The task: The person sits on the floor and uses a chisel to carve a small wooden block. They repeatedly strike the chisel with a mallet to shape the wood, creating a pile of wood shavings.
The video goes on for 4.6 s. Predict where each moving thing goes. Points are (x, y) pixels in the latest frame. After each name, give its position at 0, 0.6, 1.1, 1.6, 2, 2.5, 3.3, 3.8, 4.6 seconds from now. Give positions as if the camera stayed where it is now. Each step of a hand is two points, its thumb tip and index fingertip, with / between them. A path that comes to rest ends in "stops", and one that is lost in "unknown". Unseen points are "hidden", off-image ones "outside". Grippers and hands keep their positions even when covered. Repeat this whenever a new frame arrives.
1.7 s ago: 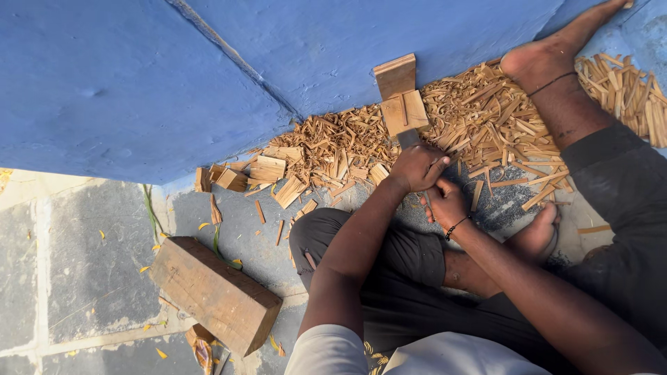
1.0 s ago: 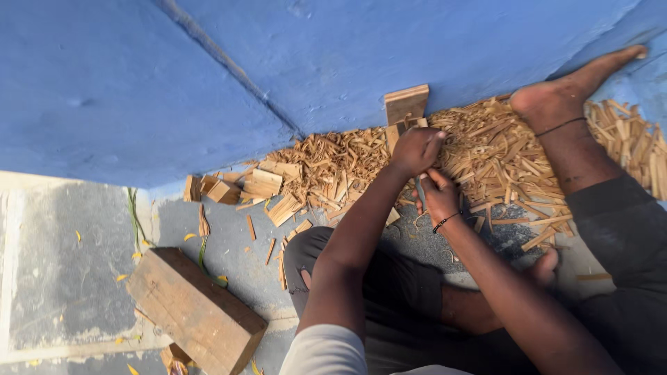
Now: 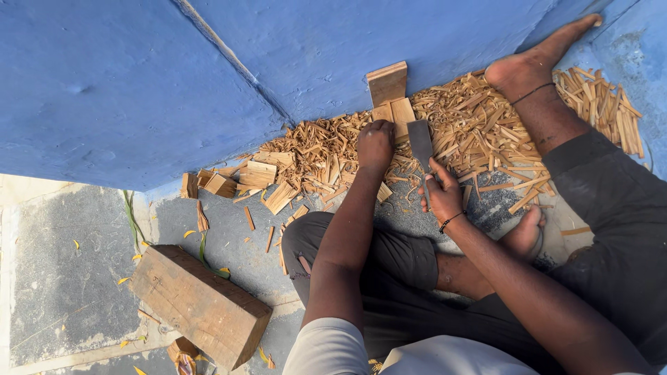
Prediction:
wide flat chisel with grey handle: (426, 165) (411, 162) (407, 148) (440, 144) (426, 154) (421, 166) (410, 154) (409, 158) (412, 148)
left hand: (391, 130)/(391, 126) (437, 147)/(430, 156) (432, 121)/(426, 134) (383, 117)/(385, 112) (393, 129)/(394, 125) (439, 148)/(436, 150) (437, 134)/(434, 146) (438, 136)/(432, 148) (442, 118)/(439, 130)
right hand: (427, 177)/(430, 159) (416, 185)/(412, 181) (413, 165)/(409, 166) (437, 161)/(445, 143) (426, 171)/(432, 152) (422, 184)/(420, 170) (413, 173)/(409, 177) (413, 174)/(410, 179) (416, 165)/(411, 170)

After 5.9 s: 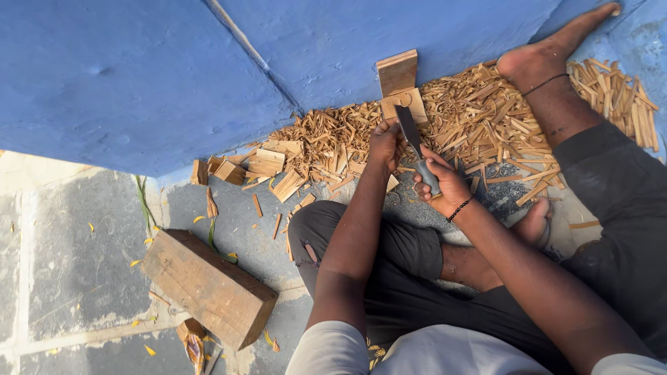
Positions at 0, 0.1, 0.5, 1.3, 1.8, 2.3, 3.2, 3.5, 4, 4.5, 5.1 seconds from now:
wide flat chisel with grey handle: (417, 149) (419, 148) (419, 141) (439, 146) (442, 145) (428, 151) (422, 151) (414, 138) (420, 123) (431, 143) (422, 152)
thin wooden stick: (399, 110) (399, 111) (404, 107) (404, 107) (404, 106) (404, 102) (404, 102) (404, 102) (404, 102) (401, 104) (399, 96)
left hand: (398, 123)/(401, 122) (400, 122)/(402, 119) (421, 148)/(416, 118) (437, 155)/(445, 124) (404, 136)/(397, 113) (421, 150)/(430, 124) (428, 154)/(419, 118) (418, 143)/(412, 109) (390, 132)/(382, 102) (399, 124)/(401, 118) (419, 155)/(420, 119)
right hand: (430, 160)/(420, 147) (428, 162)/(423, 146) (427, 151)/(423, 138) (442, 160)/(443, 143) (444, 156)/(447, 141) (433, 167)/(434, 150) (429, 162)/(425, 150) (420, 149)/(414, 139) (425, 141)/(425, 122) (434, 158)/(436, 141) (425, 163)/(424, 147)

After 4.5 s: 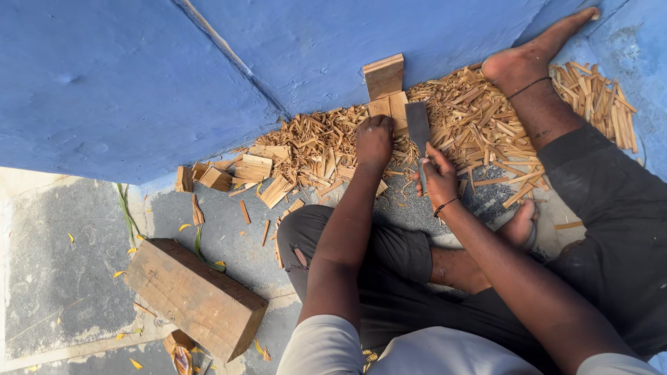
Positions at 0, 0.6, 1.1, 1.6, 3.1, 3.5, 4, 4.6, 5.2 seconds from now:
wide flat chisel with grey handle: (421, 146) (412, 155) (395, 140) (402, 142) (395, 137) (431, 124) (511, 168) (464, 172) (463, 176)
thin wooden stick: (390, 108) (388, 100) (388, 100) (388, 100) (388, 100) (388, 100) (393, 120) (401, 133) (394, 148)
left hand: (390, 128)/(392, 121) (410, 158)/(409, 122) (399, 143)/(389, 112) (407, 149)/(399, 114) (398, 136)/(389, 104) (368, 129)/(359, 100) (378, 123)/(379, 114) (383, 127)/(382, 114) (376, 130)/(379, 123)
right hand: (424, 161)/(426, 144) (416, 165)/(415, 150) (402, 150)/(396, 139) (408, 157)/(407, 141) (400, 142)/(397, 129) (434, 145)/(435, 130) (508, 183)/(508, 167) (469, 187)/(465, 174) (468, 188)/(465, 177)

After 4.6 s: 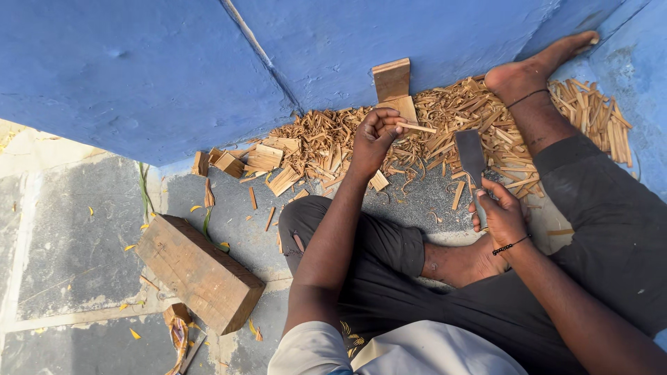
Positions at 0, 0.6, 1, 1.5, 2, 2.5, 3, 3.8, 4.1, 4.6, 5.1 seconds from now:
wide flat chisel with grey handle: (476, 178) (475, 183) (473, 174) (448, 188) (432, 200) (430, 194) (430, 192) (432, 191) (429, 192) (428, 195) (438, 192)
thin wooden stick: (416, 127) (407, 143) hidden hidden hidden hidden hidden hidden hidden hidden hidden
flat wooden strip: hidden hidden hidden hidden hidden hidden (562, 136) (541, 150) (549, 132) (544, 125) (544, 125)
thin wooden stick: hidden hidden hidden hidden hidden hidden hidden hidden hidden (500, 178) (524, 158)
left hand: (398, 128)/(398, 116) (391, 132)/(395, 125) (302, 166)/(300, 167) (329, 164)/(317, 169) (455, 151)/(456, 143) (467, 148)/(471, 139) (493, 137)/(494, 129) (489, 142)/(487, 137) (498, 146)/(487, 143) (485, 176)/(486, 173) (505, 156)/(517, 149)
right hand: (480, 193)/(476, 180) (479, 195)/(477, 184) (475, 191)/(474, 179) (449, 203)/(448, 190) (433, 210)/(432, 196) (434, 208)/(433, 196) (432, 208)/(430, 194) (434, 206)/(433, 194) (433, 208)/(433, 200) (432, 210)/(433, 203) (439, 208)/(439, 197)

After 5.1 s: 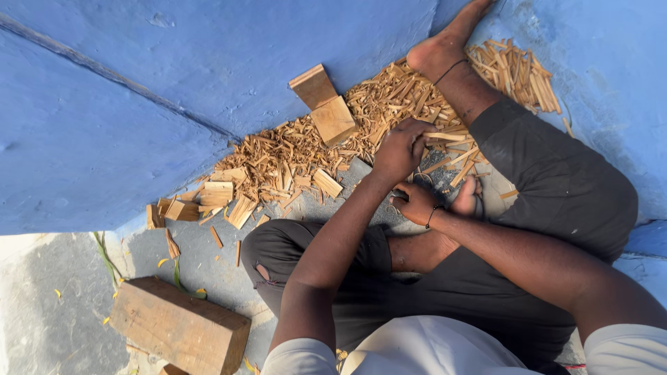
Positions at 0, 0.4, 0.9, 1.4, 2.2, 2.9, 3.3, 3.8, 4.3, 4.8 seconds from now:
wide flat chisel with grey handle: (386, 185) (386, 184) (364, 146) (365, 158) (364, 162) (353, 160) (345, 144) (373, 140) (372, 149) (366, 159)
thin wooden stick: (444, 135) (383, 128) (324, 121) (319, 118) (318, 115) (329, 120) (329, 120) (329, 120) (322, 121) (321, 117)
left hand: (424, 139)/(433, 129) (349, 129)/(351, 116) (322, 140)/(324, 132) (318, 132)/(317, 125) (331, 144)/(331, 119) (351, 162)/(343, 132) (342, 147)/(340, 119) (314, 145)/(312, 127) (327, 138)/(322, 142) (326, 140)/(328, 126)
right hand: (390, 201)/(388, 190) (389, 196)/(391, 183) (369, 164)/(369, 153) (371, 177)/(370, 165) (369, 180)/(370, 160) (360, 172)/(357, 160) (351, 156)/(348, 148) (374, 157)/(372, 143) (373, 165)/(376, 151) (368, 172)/(368, 159)

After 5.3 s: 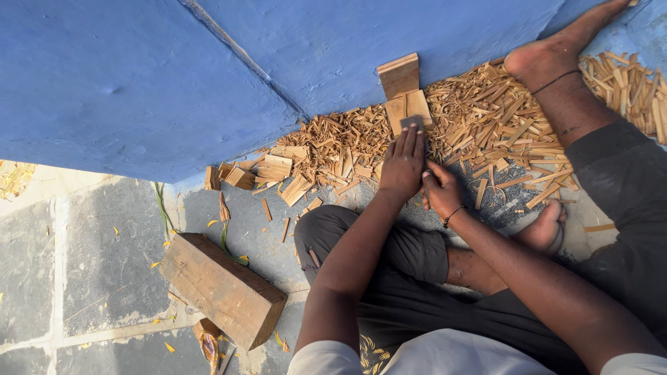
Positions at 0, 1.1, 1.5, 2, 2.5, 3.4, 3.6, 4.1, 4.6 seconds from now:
wide flat chisel with grey handle: (421, 158) (412, 138) (410, 130) (439, 149) (436, 148) (435, 150) (435, 149) (416, 158) (415, 143)
left hand: (420, 167)/(417, 129) (410, 134)/(409, 105) (411, 127)/(408, 98) (399, 126)/(408, 109) (404, 118)/(406, 109) (404, 120)/(402, 113) (408, 126)/(402, 106) (416, 162)/(412, 126) (412, 145)/(410, 111)
right hand: (424, 175)/(424, 160) (417, 149)/(412, 139) (416, 141)/(413, 135) (439, 162)/(441, 152) (434, 161)/(432, 153) (434, 163)/(431, 156) (434, 163)/(432, 155) (419, 170)/(420, 151) (419, 154)/(416, 141)

